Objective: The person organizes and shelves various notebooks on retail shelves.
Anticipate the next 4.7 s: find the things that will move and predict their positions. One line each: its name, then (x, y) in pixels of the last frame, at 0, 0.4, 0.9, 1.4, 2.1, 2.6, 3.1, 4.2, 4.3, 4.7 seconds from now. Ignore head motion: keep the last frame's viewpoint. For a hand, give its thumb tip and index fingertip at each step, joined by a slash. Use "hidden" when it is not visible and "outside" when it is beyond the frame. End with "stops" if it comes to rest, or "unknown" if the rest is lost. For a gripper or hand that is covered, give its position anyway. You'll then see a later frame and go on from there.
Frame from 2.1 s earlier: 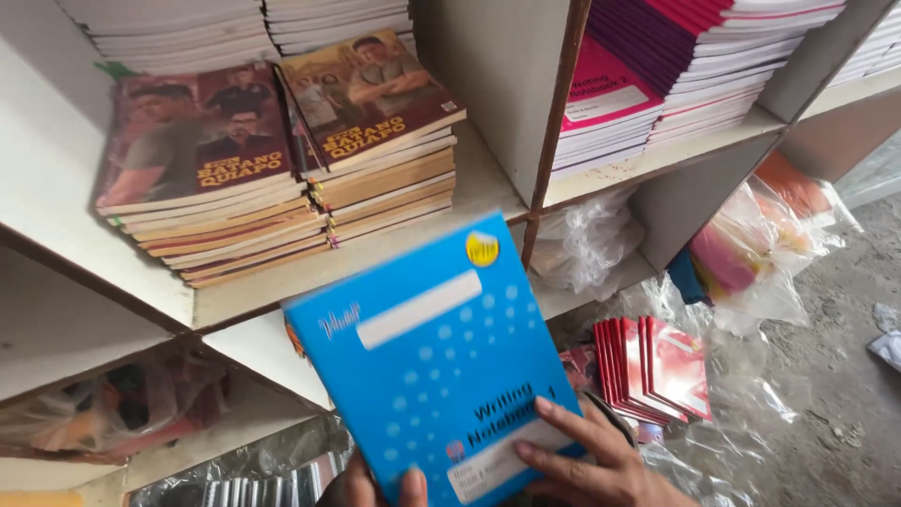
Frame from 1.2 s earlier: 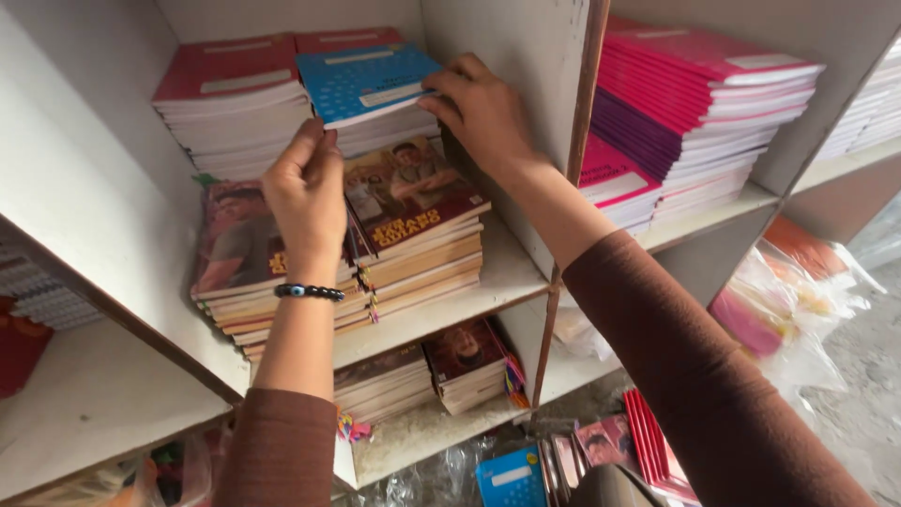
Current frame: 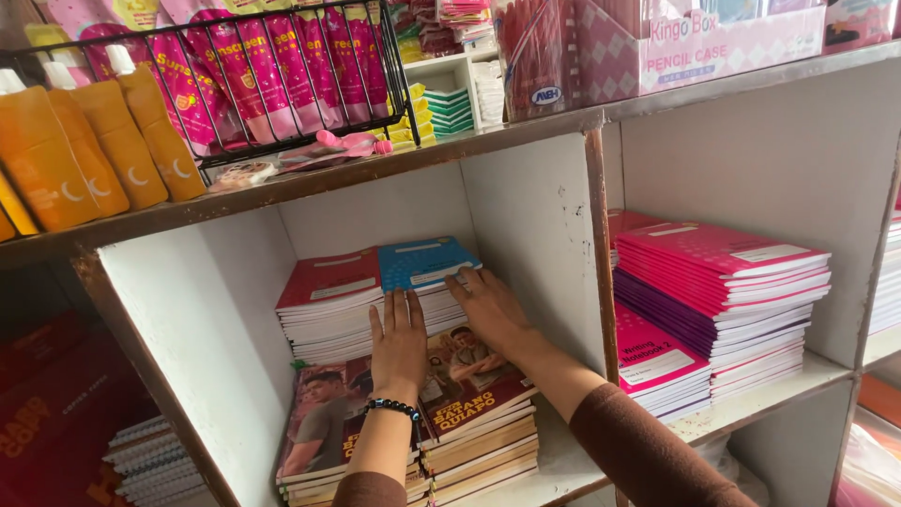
blue writing notebook: (427, 263) (428, 261) (427, 258) (428, 261) hidden hidden hidden (422, 284) stops
blue writing notebook: outside outside outside outside outside outside outside outside outside (405, 379)
left hand: (408, 339)/(407, 290) (419, 342)/(408, 287) (419, 337)/(407, 283) (416, 335)/(407, 286) outside outside outside unknown
right hand: (476, 306)/(451, 275) (469, 307)/(451, 274) (470, 304)/(450, 270) (475, 308)/(449, 273) outside outside outside unknown

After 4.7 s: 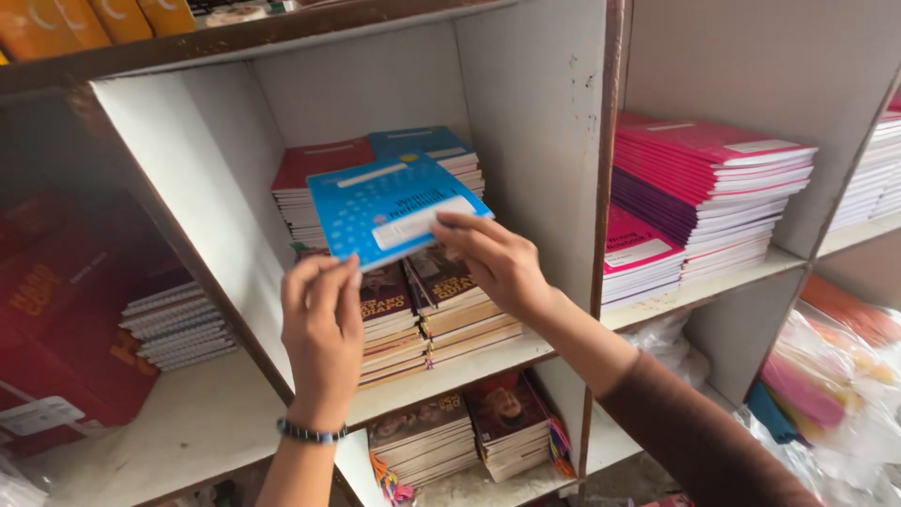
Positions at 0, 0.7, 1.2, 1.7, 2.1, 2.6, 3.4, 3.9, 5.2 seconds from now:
blue writing notebook: (397, 208) (327, 169) (326, 167) (317, 163) stops
blue writing notebook: hidden hidden hidden hidden hidden hidden outside outside (510, 352)
left hand: (356, 278)/(353, 264) (293, 214)/(285, 201) (312, 224)/(284, 198) (329, 239)/(299, 199) (332, 244)/(302, 203) (328, 224)/(315, 208) outside outside (377, 466)/(382, 449)
right hand: (459, 245)/(436, 228) (387, 206)/(350, 178) (388, 216)/(346, 177) (374, 210)/(338, 178) (364, 205)/(336, 175) (367, 214)/(334, 190) outside outside (622, 401)/(625, 386)

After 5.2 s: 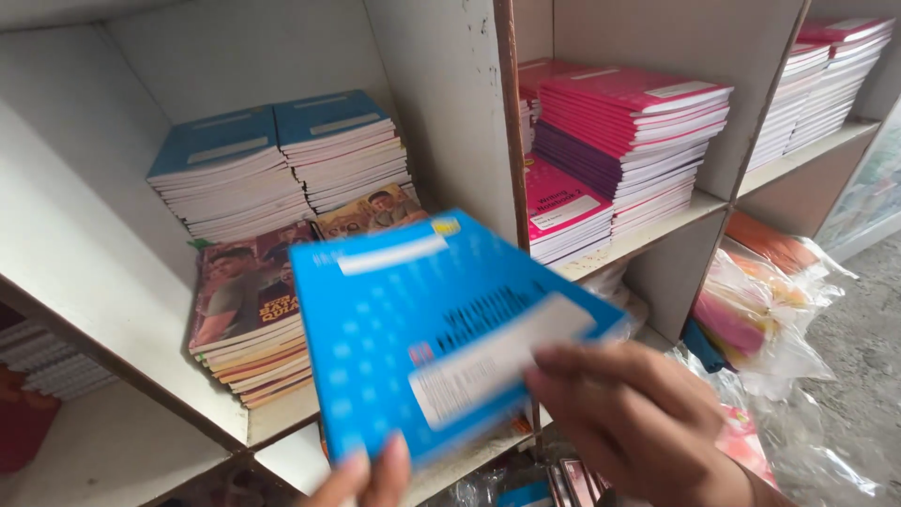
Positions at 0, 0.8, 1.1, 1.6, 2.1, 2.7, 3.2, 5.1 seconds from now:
blue writing notebook: (443, 338) (340, 141) (340, 131) (332, 120) (328, 117) (324, 116) hidden (327, 113)
blue writing notebook: (524, 496) (524, 496) (524, 496) (524, 496) (524, 496) (524, 496) (524, 496) (506, 455)
left hand: (304, 481)/(306, 463) (319, 192)/(322, 175) (308, 193)/(312, 169) (300, 177)/(308, 162) (294, 165)/(302, 162) (293, 167)/(296, 161) (409, 383)/(399, 362) unknown
right hand: (544, 392)/(544, 379) (396, 166)/(378, 145) (393, 158)/(376, 141) (397, 173)/(363, 128) (387, 165)/(360, 131) (379, 165)/(356, 133) (464, 362)/(447, 346) outside/(621, 490)

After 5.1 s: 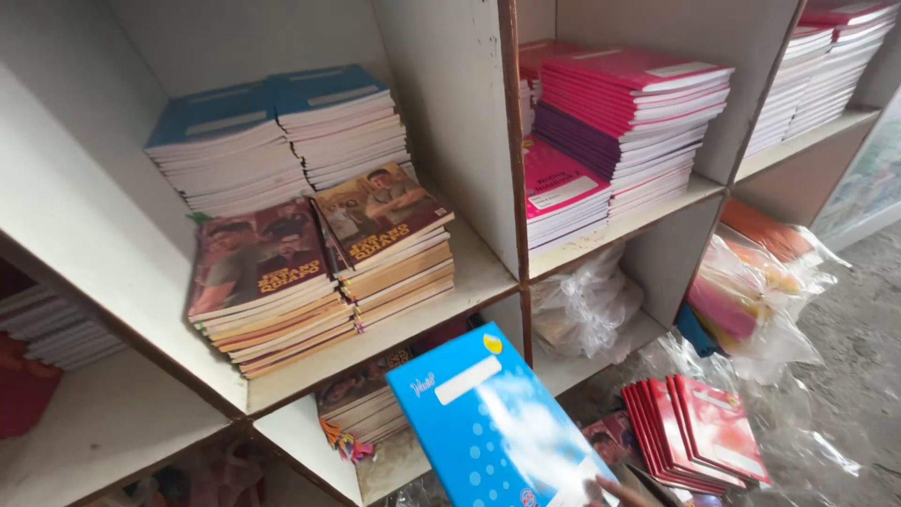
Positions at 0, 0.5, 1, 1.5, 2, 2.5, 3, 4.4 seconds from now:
blue writing notebook: (500, 430) (367, 289) (243, 181) (220, 150) (213, 131) (216, 134) (217, 114) (222, 111)
right hand: (623, 490)/(610, 463) (469, 365)/(470, 345) (348, 234)/(330, 219) (314, 177)/(299, 157) (302, 165)/(275, 147) (312, 169)/(273, 144) (306, 167)/(256, 126) (309, 185)/(267, 146)

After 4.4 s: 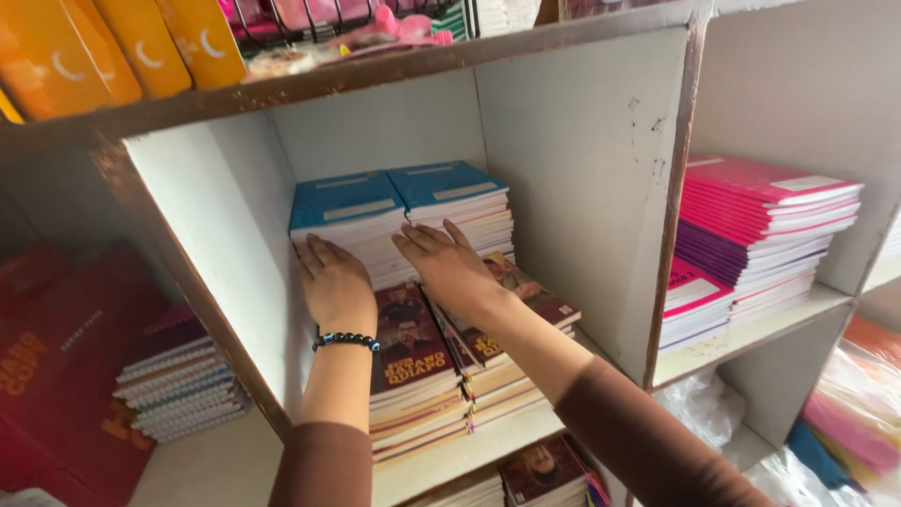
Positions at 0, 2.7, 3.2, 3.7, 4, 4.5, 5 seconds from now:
blue writing notebook: hidden hidden hidden (612, 349) (554, 239) (509, 198) (494, 192)

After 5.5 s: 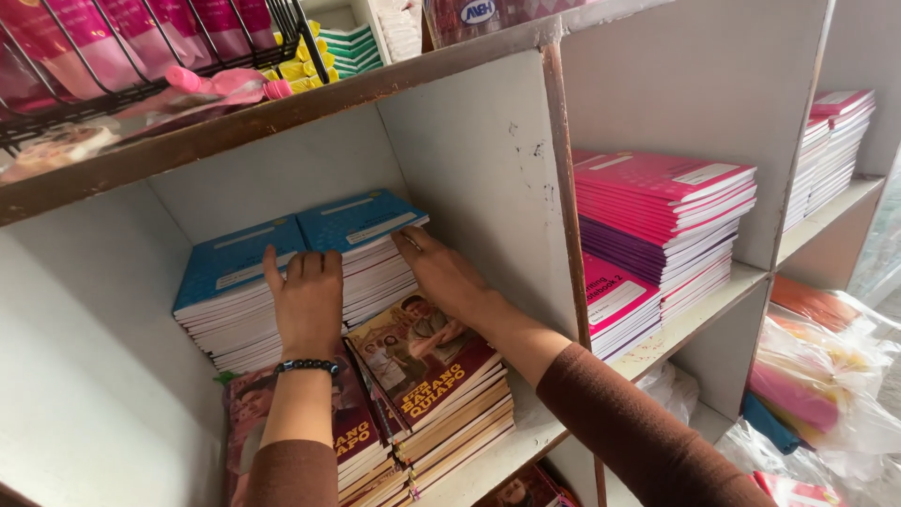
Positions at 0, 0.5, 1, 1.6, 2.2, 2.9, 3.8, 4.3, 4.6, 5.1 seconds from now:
blue writing notebook: hidden hidden hidden hidden outside outside hidden hidden hidden (359, 347)
left hand: (320, 275)/(329, 265) (320, 272)/(329, 268) (432, 414)/(417, 394) (410, 428)/(401, 404) outside outside unknown
right hand: (430, 271)/(398, 231) (422, 262)/(394, 229) (469, 342)/(474, 331) (468, 384)/(472, 344) outside/(600, 496) outside unknown

